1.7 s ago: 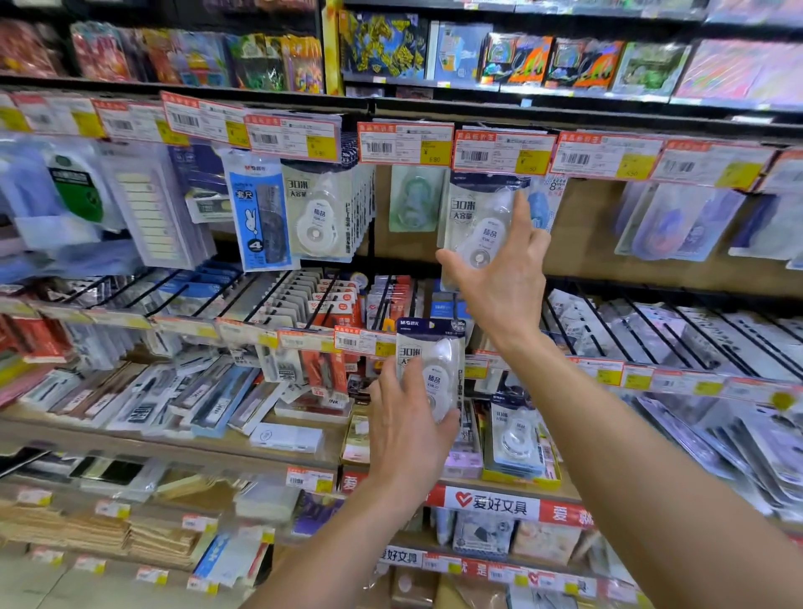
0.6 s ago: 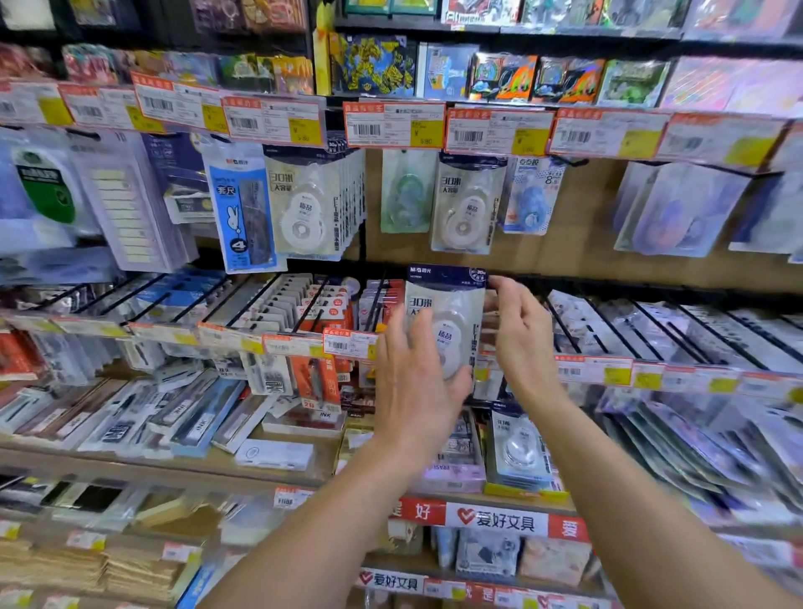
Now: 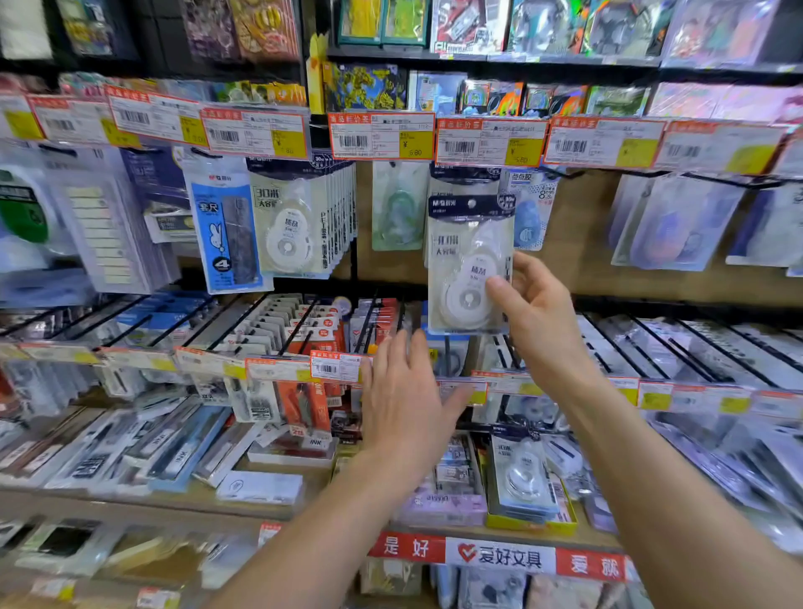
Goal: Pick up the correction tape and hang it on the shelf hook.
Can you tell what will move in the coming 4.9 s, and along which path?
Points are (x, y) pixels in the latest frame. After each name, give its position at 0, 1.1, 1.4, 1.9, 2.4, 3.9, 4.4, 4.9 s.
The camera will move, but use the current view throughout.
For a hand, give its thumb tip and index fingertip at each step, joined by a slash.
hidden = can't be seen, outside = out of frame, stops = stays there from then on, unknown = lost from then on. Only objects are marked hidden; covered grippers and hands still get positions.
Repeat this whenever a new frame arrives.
white correction tape pack: (469, 265) (470, 231) (463, 220) (457, 223) stops
white correction tape pack: hidden hidden hidden hidden hidden (525, 471) (555, 487) (591, 535)
white correction tape pack: (523, 468) (523, 468) (523, 468) (523, 468) (523, 468) (482, 464) (477, 497) (497, 547)
left hand: (470, 373)/(414, 318) (444, 405)/(427, 354) (445, 406)/(426, 355) (447, 402)/(427, 354) (496, 465)/(487, 423) (489, 475)/(460, 477) (481, 518)/(464, 519) (487, 586)/(470, 567)
right hand: (490, 278)/(489, 258) (494, 241)/(508, 206) (485, 225)/(497, 192) (507, 292)/(503, 276) (542, 481)/(539, 475) (520, 475)/(542, 491) (554, 502)/(573, 510) (594, 578)/(605, 578)

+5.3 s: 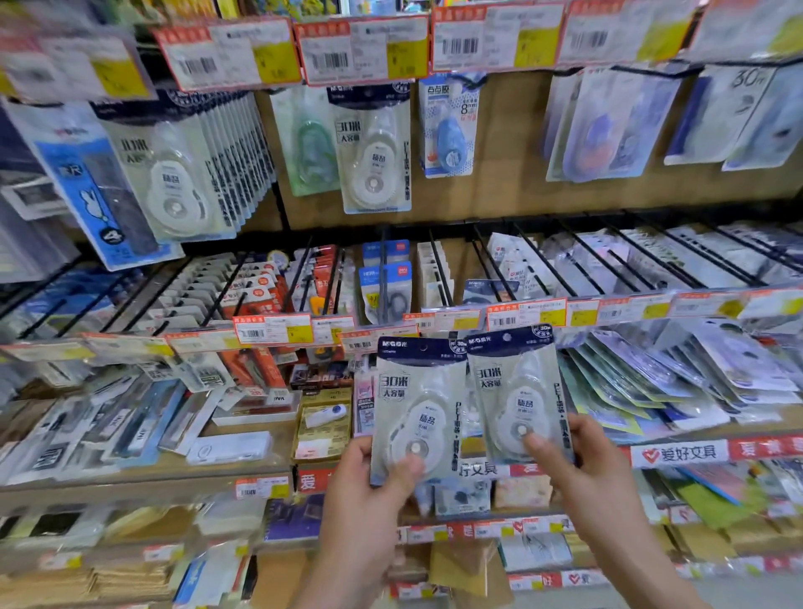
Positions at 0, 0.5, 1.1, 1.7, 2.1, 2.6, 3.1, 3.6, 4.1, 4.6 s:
white correction tape pack: (519, 396) (449, 276) (376, 174) (375, 173) (369, 164) (360, 147) (360, 147) hidden hidden hidden
white correction tape pack: (418, 411) (343, 336) (341, 324) (340, 327) (337, 331) (338, 317) (372, 261) (378, 184) (379, 169) (380, 160)
left hand: (421, 450)/(402, 440) (348, 374)/(337, 369) (341, 356)/(331, 347) (339, 356)/(330, 349) (335, 359)/(325, 354) (337, 349)/(327, 341) (367, 295)/(359, 284) (335, 319)/(328, 288) (352, 338)/(337, 306) (354, 339)/(341, 309)
right hand: (528, 432)/(540, 430) (461, 304)/(470, 295) (393, 214)/(405, 202) (392, 210)/(404, 202) (383, 191)/(398, 186) (395, 209)/(425, 208) (372, 289)/(396, 242) (381, 212)/(409, 153) (386, 184)/(388, 154) (379, 174)/(417, 122)

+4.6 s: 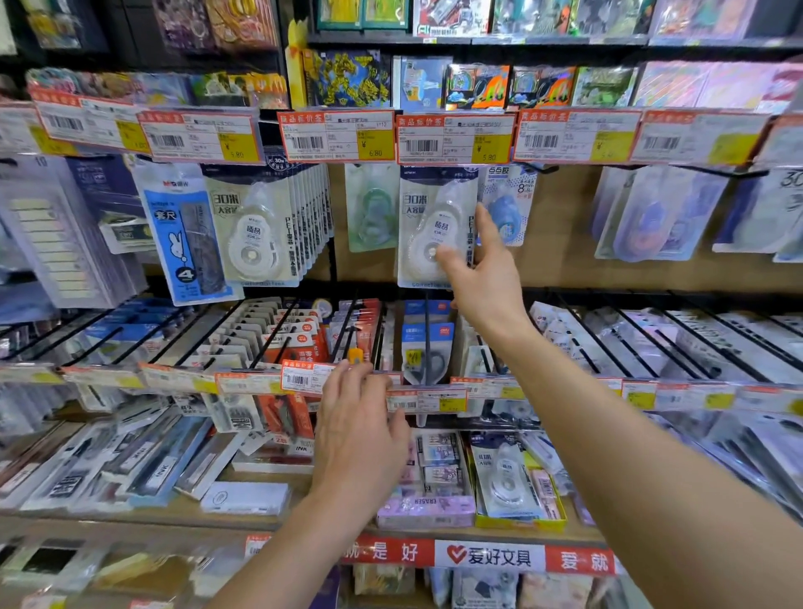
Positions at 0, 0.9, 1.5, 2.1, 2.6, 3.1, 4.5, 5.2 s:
white correction tape pack: (438, 227) (430, 242) (430, 242) (430, 242) (430, 242) (430, 242) (430, 242) hidden
white correction tape pack: (504, 476) (504, 476) (500, 473) (519, 483) (533, 487) (530, 506) (475, 416) (448, 267)
white correction tape pack: hidden hidden hidden (489, 482) (496, 484) (493, 504) (375, 421) (370, 388)
left hand: (402, 398)/(390, 366) (438, 450)/(410, 407) (498, 505)/(476, 486) (489, 513)/(491, 502) (484, 516)/(486, 515) (506, 519)/(506, 528) (370, 469)/(365, 445) (364, 420)/(358, 401)
right hand: (443, 241)/(481, 198) (532, 502)/(534, 504) (500, 479)/(525, 485) (516, 496)/(539, 499) (534, 498)/(548, 503) (531, 515)/(541, 519) (483, 452)/(512, 385) (455, 317)/(500, 244)

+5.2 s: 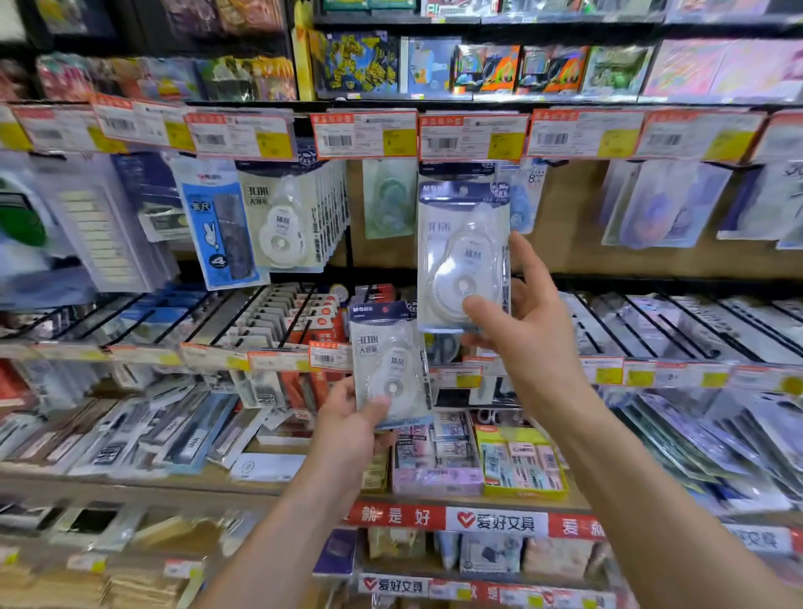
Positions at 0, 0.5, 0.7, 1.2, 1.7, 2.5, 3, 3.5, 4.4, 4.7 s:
white correction tape pack: (464, 255) (460, 231) (461, 229) (454, 220) (457, 219) hidden hidden hidden hidden hidden
white correction tape pack: (390, 365) (387, 372) (390, 369) (389, 371) (409, 337) (465, 234) (457, 227) stops
left hand: (386, 393)/(380, 376) (382, 399)/(374, 380) (383, 395)/(377, 376) (385, 397)/(379, 379) (402, 371)/(397, 349) (412, 371)/(401, 338) (413, 378)/(405, 352) (418, 382)/(406, 355) (433, 385)/(419, 344) (463, 434)/(458, 396)
right hand: (471, 300)/(513, 233) (465, 267)/(512, 215) (467, 260)/(512, 209) (455, 245)/(499, 195) (479, 264)/(523, 229) (465, 257)/(510, 189) (457, 248)/(497, 185) (444, 256)/(512, 201) (463, 328)/(490, 284) (473, 421)/(478, 378)

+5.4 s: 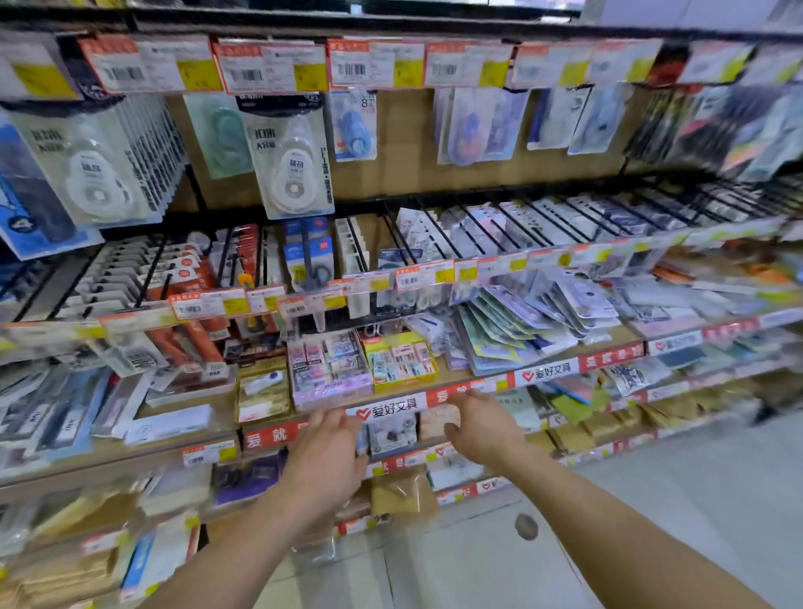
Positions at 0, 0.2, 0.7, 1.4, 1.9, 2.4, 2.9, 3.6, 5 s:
blue correction tape pack: hidden hidden (560, 306) (543, 301) (539, 301) (538, 304) (556, 304) (598, 317) (612, 229)
purple correction tape pack: (512, 305) (512, 305) (512, 305) (514, 307) (516, 307) (513, 314) (518, 313) (538, 334) (503, 291)
left hand: (367, 450)/(358, 420) (394, 438)/(384, 407) (514, 384)/(495, 364) (528, 327)/(524, 332) (532, 323)/(527, 325) (521, 330)/(509, 328) (509, 334)/(519, 328) (523, 359)/(536, 352) (493, 334)/(506, 327)
right hand: (448, 421)/(451, 399) (477, 405)/(475, 386) (570, 356)/(565, 341) (546, 312)/(552, 302) (544, 319)/(548, 310) (543, 322)/(550, 309) (559, 318)/(563, 305) (590, 339)/(593, 323) (610, 236)/(622, 225)

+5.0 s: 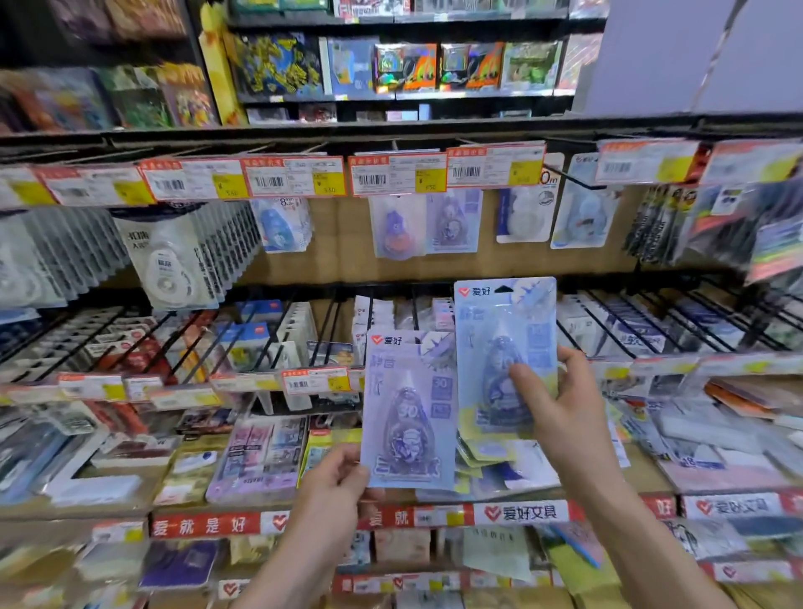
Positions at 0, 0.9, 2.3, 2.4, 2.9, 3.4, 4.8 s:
blue correction tape pack: (506, 358) (482, 261) (458, 214) (458, 214) (458, 214) (458, 214) hidden
purple correction tape pack: (409, 409) (410, 384) (443, 321) (447, 308) (485, 268) (478, 254) (467, 240)
left hand: (362, 468)/(377, 462) (375, 439)/(387, 433) (401, 373)/(412, 366) (405, 361)/(416, 354) (418, 363)/(423, 345) (420, 392)/(409, 356) (450, 418)/(444, 388)
right hand: (514, 364)/(529, 353) (491, 252)/(533, 204) (501, 256)/(485, 262) (502, 285)/(487, 282) (489, 308)/(531, 248) (483, 284)/(519, 233) (518, 417)/(514, 422)

